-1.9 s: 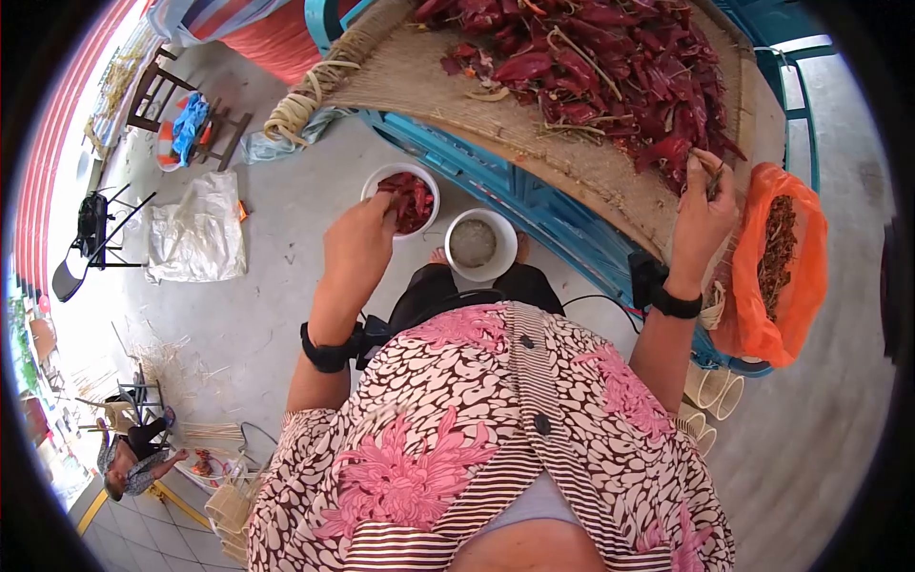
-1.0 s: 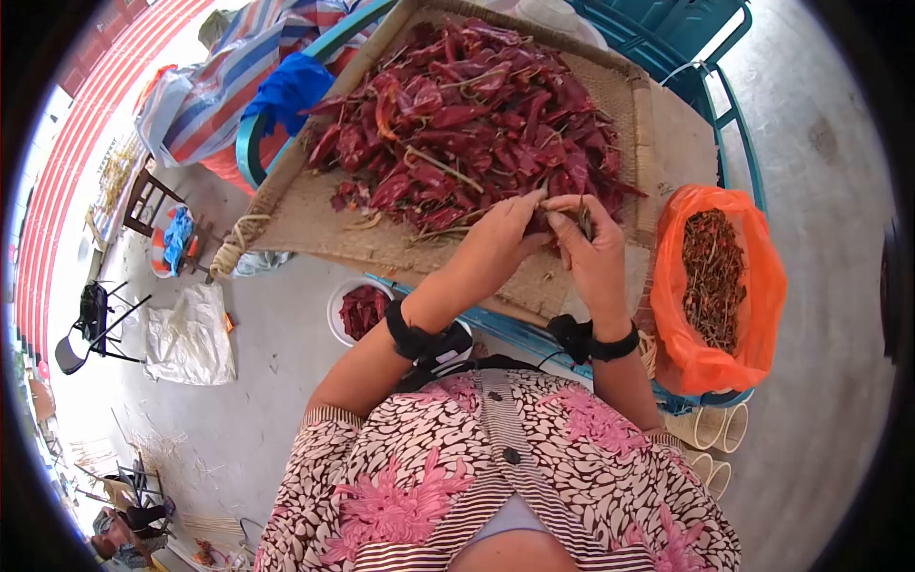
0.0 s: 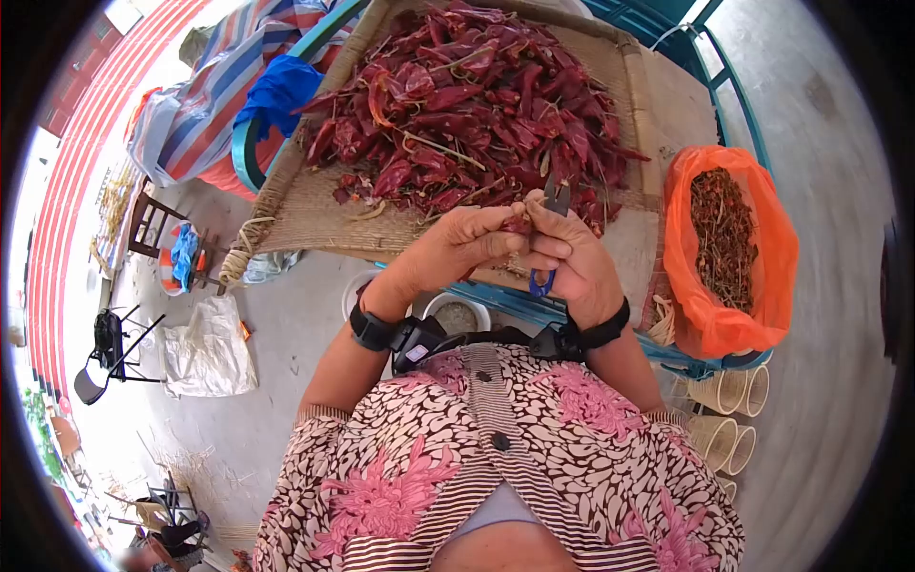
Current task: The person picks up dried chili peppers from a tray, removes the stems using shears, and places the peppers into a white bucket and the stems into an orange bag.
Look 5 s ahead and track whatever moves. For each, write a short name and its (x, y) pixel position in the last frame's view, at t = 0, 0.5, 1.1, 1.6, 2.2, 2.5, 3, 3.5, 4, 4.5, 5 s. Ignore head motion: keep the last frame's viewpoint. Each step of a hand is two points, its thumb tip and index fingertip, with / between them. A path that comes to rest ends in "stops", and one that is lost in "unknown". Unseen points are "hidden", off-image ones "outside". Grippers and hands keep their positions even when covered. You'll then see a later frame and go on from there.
small blue-handled shears: (550, 229) (582, 197) (567, 213) (697, 215) (626, 162) (622, 167) (614, 176) (603, 188) (566, 182) (521, 193) (542, 187)
dried red chili pepper: (516, 229) (517, 184) (535, 218) (525, 235) (450, 246) (371, 305) hidden hidden hidden hidden hidden
pair of dried red chili peppers: hidden hidden hidden hidden hidden hidden (601, 144) (555, 163) (500, 213) (498, 204) (510, 196)
left hand: (517, 240)/(527, 241) (525, 203)/(516, 167) (537, 232)/(530, 224) (537, 252)/(555, 231) (452, 255)/(469, 235) (375, 301)/(383, 288) (378, 315)/(381, 300) (514, 178)/(545, 172) (521, 186)/(526, 166) (514, 202)/(510, 208) (516, 202)/(510, 212)
right hand: (539, 201)/(529, 202) (545, 177)/(551, 175) (555, 184)/(549, 193) (741, 185)/(730, 177) (610, 151)/(618, 152) (602, 145)/(618, 139) (614, 146)/(620, 147) (590, 186)/(585, 171) (537, 172)/(545, 155) (509, 182)/(522, 178) (526, 161)/(528, 173)

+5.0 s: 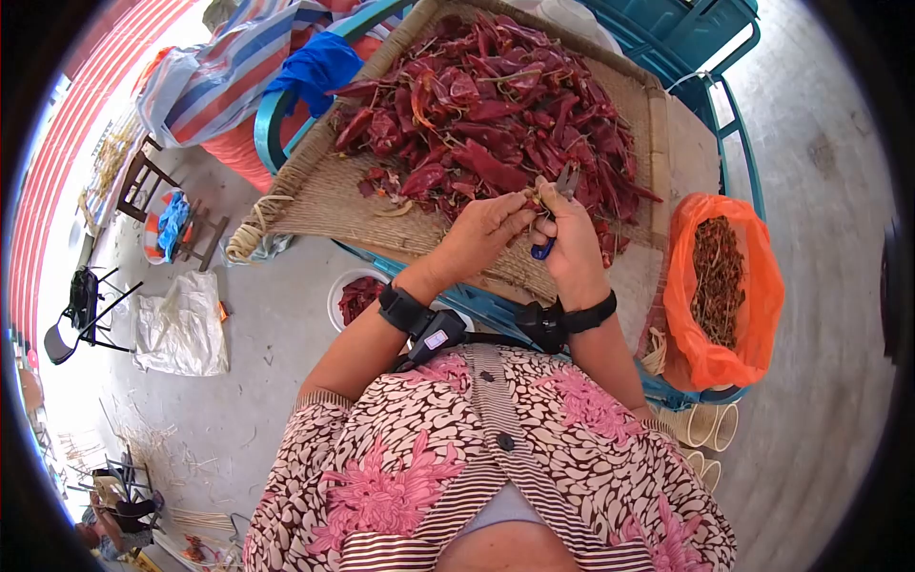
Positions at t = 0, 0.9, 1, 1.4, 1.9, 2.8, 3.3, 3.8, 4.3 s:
small blue-handled shears: (556, 204) (581, 195) (574, 194) (550, 199) (538, 202) (574, 197) (755, 256) (625, 218) (601, 206)
pair of dried red chili peppers: (526, 209) (483, 199) (495, 206) (493, 209) (485, 201) (492, 216) (465, 223) (379, 295) hidden
left hand: (532, 215)/(524, 224) (493, 192)/(494, 162) (506, 204)/(515, 173) (504, 208)/(505, 183) (509, 202)/(510, 193) (504, 222)/(508, 208) (490, 234)/(495, 203) (391, 316)/(391, 300) (364, 306)/(351, 277)
right hand: (545, 179)/(545, 191) (556, 173)/(565, 185) (549, 177)/(559, 187) (520, 189)/(525, 186) (509, 189)/(513, 180) (558, 173)/(556, 181) (741, 244)/(755, 246) (609, 211)/(619, 212) (598, 215)/(611, 216)

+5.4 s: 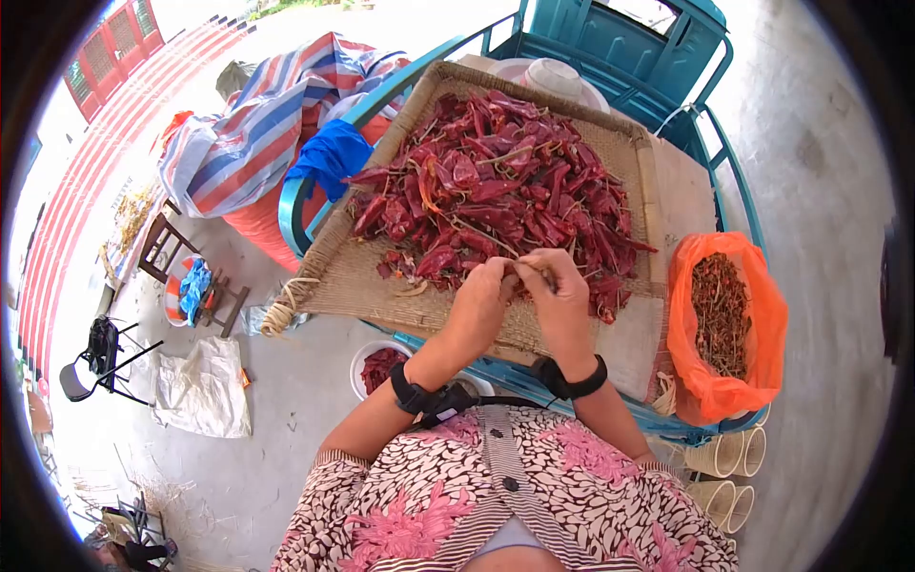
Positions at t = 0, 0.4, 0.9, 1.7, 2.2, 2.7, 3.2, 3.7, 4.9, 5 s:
small blue-handled shears: (549, 279) (537, 282) (548, 291) (617, 246) (610, 223) (603, 235) (657, 222) (578, 273) (539, 276) (537, 274)
dried red chili pepper: (510, 275) (509, 284) (509, 306) (385, 368) hidden hidden hidden hidden hidden hidden
bunch of dried red chili peppers: hidden hidden hidden hidden hidden (587, 224) (615, 193) (530, 240) (508, 296) (506, 296)
left hand: (511, 276)/(511, 265) (513, 296)/(507, 288) (501, 322)/(510, 305) (388, 382)/(390, 370) (388, 390)/(392, 381) (431, 391)/(441, 384) (522, 292)/(533, 281) (527, 232)/(530, 222) (518, 309)/(515, 293) (513, 310)/(502, 301)
right hand: (523, 268)/(530, 259) (525, 260)/(523, 262) (549, 260)/(537, 270) (602, 244)/(609, 239) (599, 219)/(611, 213) (586, 232)/(596, 232) (642, 206)/(637, 209) (551, 257)/(554, 251) (516, 270)/(517, 279) (515, 270)/(516, 279)

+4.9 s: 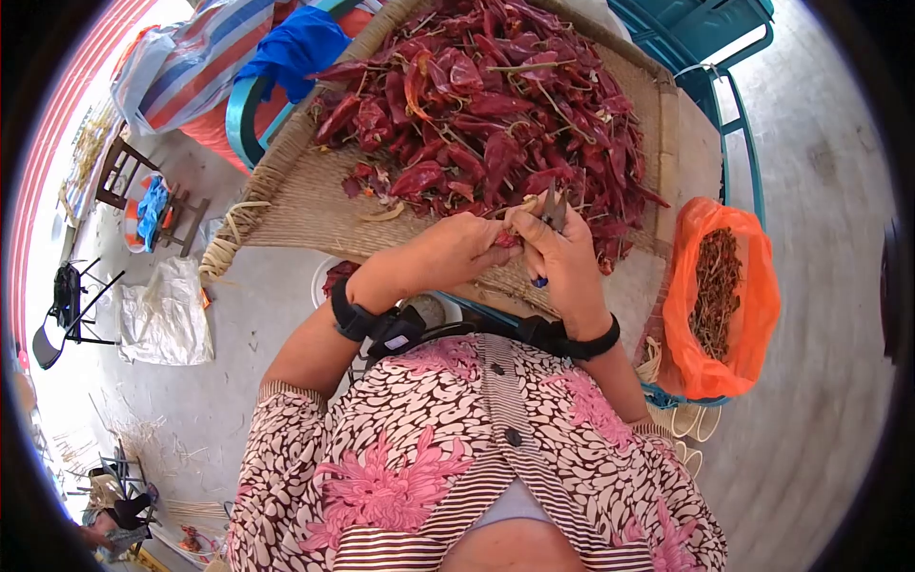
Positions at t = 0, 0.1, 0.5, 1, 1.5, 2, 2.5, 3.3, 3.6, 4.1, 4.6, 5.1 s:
small blue-handled shears: (550, 223) (548, 220) (557, 206) (560, 205) (581, 164) (537, 131) (575, 165) (564, 206) (555, 220) (555, 230) (562, 245) (754, 271)
bunch of dried red chili peppers: (506, 239) (502, 239) (499, 214) (522, 224) (483, 193) (483, 148) (505, 190) (502, 238) (493, 253) (482, 241) (479, 251) (473, 216)
bunch of pale chili stems: hidden hidden (538, 187) (542, 181) (555, 140) (509, 121) (547, 153) (532, 185) (528, 203) (541, 196) (557, 202) (741, 254)
left hand: (515, 256)/(512, 233) (507, 254)/(495, 241) (514, 231)/(507, 212) (531, 229)/(540, 239) (513, 200)/(505, 182) (493, 160)/(480, 139) (521, 199)/(519, 160) (501, 244)/(514, 224) (497, 254)/(511, 231) (510, 235)/(514, 229) (496, 235)/(505, 239) (500, 222)/(497, 215)
right hand: (522, 211)/(521, 221) (521, 211)/(519, 221) (531, 196)/(524, 195) (546, 188)/(541, 194) (563, 142)/(555, 143) (507, 126)/(506, 132) (539, 161)/(534, 160) (540, 192)/(538, 190) (540, 200)/(536, 200) (541, 204)/(532, 203) (563, 214)/(552, 209) (742, 256)/(742, 250)

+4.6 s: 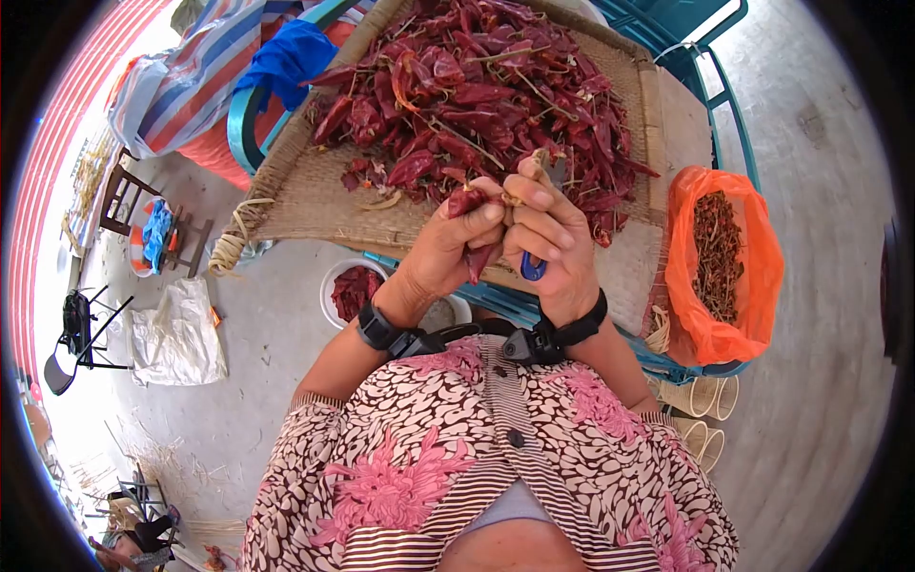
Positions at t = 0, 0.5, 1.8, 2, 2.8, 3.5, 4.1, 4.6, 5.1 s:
small blue-handled shears: (548, 200) (745, 218) (582, 196) (553, 216) (548, 206) (576, 208) (595, 210) (605, 218) (585, 204)
bunch of dried red chili peppers: (470, 214) (465, 191) (503, 207) (493, 206) (524, 264) (461, 196) (481, 212) (534, 219) (495, 206)
bunch of pale chili stems: (538, 162) (730, 203) hidden hidden hidden hidden hidden hidden hidden
left hand: (485, 198)/(495, 202) (490, 193)/(488, 189) (531, 225)/(523, 200) (519, 216)/(512, 205) (523, 280)/(538, 256) (506, 206)/(487, 188) (511, 220)/(513, 199) (559, 238)/(568, 204) (526, 207)/(533, 185)
right hand: (546, 173)/(532, 166) (731, 204)/(731, 200) (541, 197)/(541, 188) (527, 202)/(531, 187) (537, 171)/(523, 185) (719, 214)/(727, 208) (586, 216)/(602, 218) (586, 216)/(593, 198) (547, 195)/(548, 183)

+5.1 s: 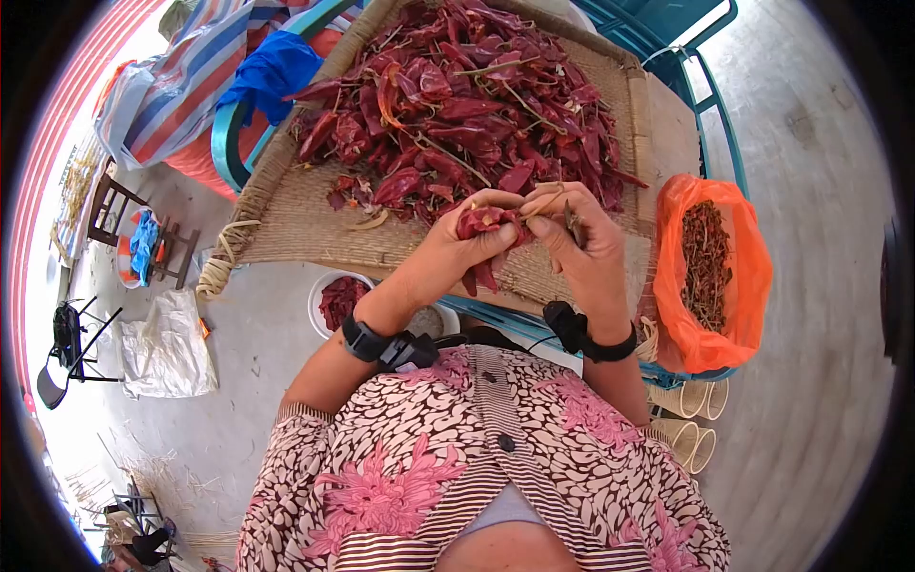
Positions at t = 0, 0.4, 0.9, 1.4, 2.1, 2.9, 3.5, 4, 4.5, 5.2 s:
small blue-handled shears: (573, 227) (554, 236) (551, 221) (745, 243) (541, 178) (516, 231) (501, 190) (478, 121) (474, 211) (455, 225)
bunch of dried red chili peppers: (483, 229) (489, 232) (495, 252) (425, 247) (423, 233) (296, 284) (328, 299) hidden hidden hidden
dried red chili pepper: hidden hidden hidden hidden hidden hidden hidden (452, 124) (430, 171) (423, 209)
left hand: (514, 230)/(521, 205) (517, 240)/(517, 222) (521, 263)/(531, 242) (468, 263)/(452, 247) (453, 233)/(459, 226) (320, 285)/(312, 270) (330, 296)/(312, 275) (414, 330)/(425, 314) (447, 184)/(443, 157) (433, 213)/(436, 196)
right hand: (535, 219)/(537, 206) (516, 219)/(525, 206) (538, 196)/(537, 202) (731, 222)/(743, 222) (531, 181)/(534, 166) (485, 233)/(485, 226) (481, 192)/(484, 179) (474, 128)/(478, 108) (451, 211)/(459, 185) (439, 214)/(439, 201)

